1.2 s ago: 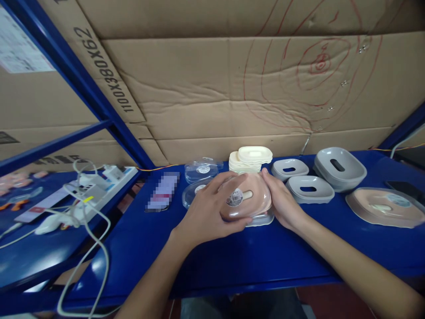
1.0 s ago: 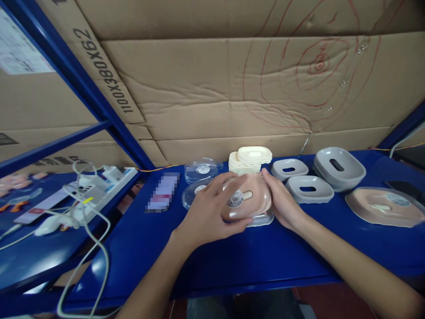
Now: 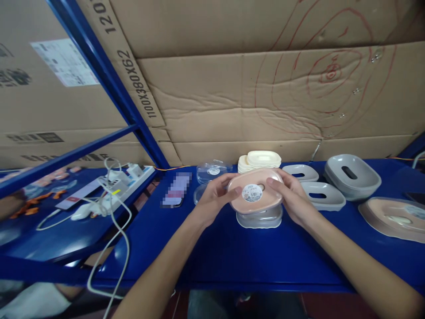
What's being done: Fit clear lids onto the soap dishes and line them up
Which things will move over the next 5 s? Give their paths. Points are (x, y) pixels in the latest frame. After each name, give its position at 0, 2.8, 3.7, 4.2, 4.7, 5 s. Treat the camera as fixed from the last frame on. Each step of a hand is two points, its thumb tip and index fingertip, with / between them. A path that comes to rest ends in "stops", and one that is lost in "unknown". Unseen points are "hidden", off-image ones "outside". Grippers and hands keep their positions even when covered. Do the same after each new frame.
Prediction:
pink soap dish: (256, 193) (239, 214) (230, 216) stops
clear lid with round sticker: (254, 191) (236, 208) (228, 209) stops
cream drain tray: (264, 159) (264, 159) (258, 161) (239, 171) (240, 169) (244, 170)
left hand: (245, 189)/(244, 177) (247, 217)/(243, 193) (234, 164)/(235, 167) (234, 170)/(235, 160) (229, 164)/(239, 159) (233, 166)/(244, 159)

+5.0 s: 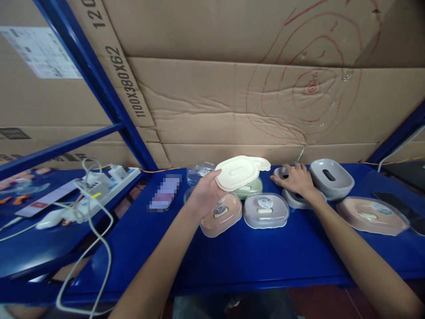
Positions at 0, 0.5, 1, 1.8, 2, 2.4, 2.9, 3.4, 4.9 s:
cream drain tray: (236, 173) (236, 172) (235, 184) (233, 183) (233, 183) (233, 185) (234, 185) (233, 189) hidden
grey soap dish: (282, 175) (286, 163) (256, 179) (252, 179) (251, 178) (250, 182) (252, 181) (252, 182) (263, 164)
left hand: (225, 169)/(236, 162) (225, 167)/(237, 161) (236, 170)/(250, 167) (260, 189)/(249, 170) (260, 190)/(248, 170) (235, 173)/(248, 169) (238, 176)/(247, 169) (237, 178)/(245, 169) (223, 162)/(226, 164)
right hand: (272, 176)/(283, 167) (274, 164)/(286, 153) (238, 201)/(255, 157) (241, 200)/(255, 159) (242, 199)/(255, 159) (238, 204)/(255, 160) (240, 203)/(256, 159) (239, 207)/(255, 162) (276, 167)/(280, 169)

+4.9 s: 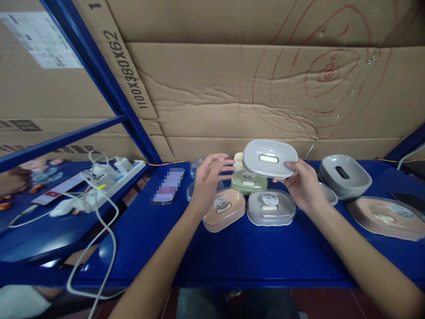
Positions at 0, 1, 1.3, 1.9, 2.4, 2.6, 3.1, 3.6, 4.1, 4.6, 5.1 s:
clear lid with round sticker: (193, 191) (207, 184) (205, 179) (213, 177) (218, 183) (218, 184) (218, 184) (222, 181) (220, 177) (218, 174) (216, 162)
left hand: (226, 155)/(230, 158) (201, 198)/(205, 183) (206, 185)/(205, 175) (210, 176)/(207, 174) (225, 183)/(215, 176) (227, 186)/(215, 175) (224, 184)/(214, 177) (234, 186)/(225, 174) (235, 177)/(228, 169) (232, 177)/(224, 167) (231, 161)/(222, 139)

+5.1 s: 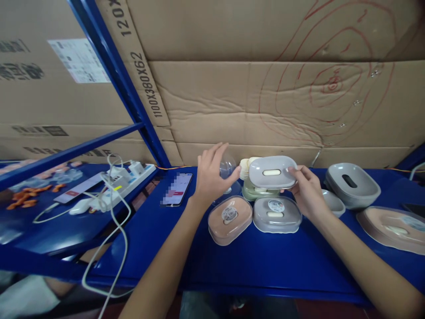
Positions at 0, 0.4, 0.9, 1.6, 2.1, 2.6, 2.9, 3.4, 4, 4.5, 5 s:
grey soap dish: (273, 172) (266, 185) (268, 190) (273, 189) (275, 187) (275, 189) (276, 189) (274, 186) (272, 185) (268, 181) (305, 159)
clear lid with round sticker: (224, 167) (259, 184) (263, 188) (269, 186) (273, 184) (275, 185) (276, 185) (272, 182) (270, 180) (269, 177) (306, 154)
left hand: (238, 167)/(230, 146) (276, 200)/(277, 168) (278, 207)/(289, 169) (281, 211)/(282, 163) (277, 216)/(274, 162) (276, 216)/(277, 164) (276, 213)/(277, 164) (275, 209)/(275, 163) (273, 204)/(272, 162) (259, 172)/(255, 165) (243, 166)/(237, 158)
right hand: (287, 167)/(291, 173) (272, 184)/(277, 182) (266, 198)/(275, 190) (274, 193)/(285, 186) (301, 170)/(290, 181) (295, 164)/(282, 170) (294, 165)/(285, 173) (294, 165)/(284, 172) (297, 163)/(283, 174) (281, 173)/(282, 172) (313, 153)/(320, 161)

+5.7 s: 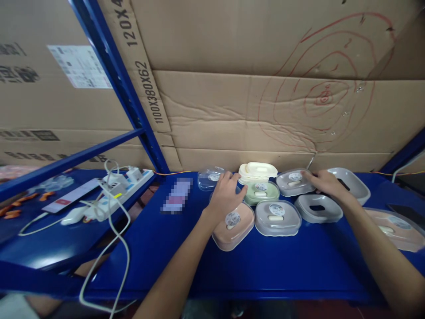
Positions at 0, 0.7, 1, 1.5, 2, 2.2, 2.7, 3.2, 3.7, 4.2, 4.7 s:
grey soap dish: (296, 183) (292, 190) (293, 189) (290, 191) (288, 191) (286, 191) (290, 190) (289, 190) (292, 194) stops
clear lid with round sticker: (296, 178) (293, 184) (293, 183) (290, 185) (288, 185) (286, 185) (289, 185) (289, 184) (292, 189) stops
left hand: (244, 186)/(242, 181) (245, 189)/(243, 184) (246, 188)/(244, 185) (250, 196)/(250, 189) (249, 195)/(249, 188) (249, 196)/(248, 187) (249, 195)/(248, 187) (249, 195)/(249, 186) (250, 195)/(246, 187) (221, 176)/(218, 166) (217, 180)/(217, 168)
right hand: (301, 173)/(306, 183) (301, 177)/(301, 185) (302, 175)/(301, 182) (295, 177)/(295, 183) (290, 178)/(297, 181) (289, 179)/(297, 184) (286, 188)/(293, 178) (288, 192)/(293, 177) (288, 188)/(294, 184) (287, 187)/(288, 183) (276, 181)/(272, 172)

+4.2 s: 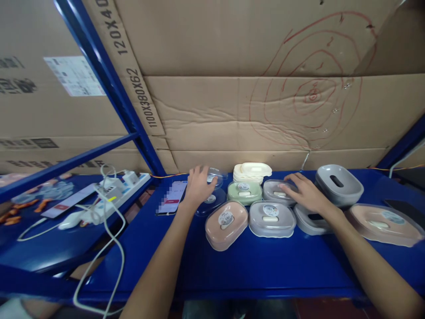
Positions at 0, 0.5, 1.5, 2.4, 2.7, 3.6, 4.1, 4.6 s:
cream drain tray: (255, 169) (255, 169) (254, 182) (247, 183) (236, 193) (218, 166) (213, 166) (213, 162)
grey soap dish: (314, 218) (314, 218) (314, 218) (281, 186) (255, 192) (216, 166) (210, 167) (206, 163)
left hand: (215, 177)/(212, 168) (212, 181)/(212, 169) (252, 180)/(257, 171) (237, 166)/(257, 172) (245, 172)/(259, 181) (208, 163)/(211, 157) (201, 162)/(205, 158) (197, 159)/(201, 155)
right hand: (281, 186)/(282, 182) (269, 180)/(266, 171) (282, 201)/(274, 188) (276, 208)/(280, 167) (253, 214)/(248, 179) (262, 207)/(253, 200) unknown

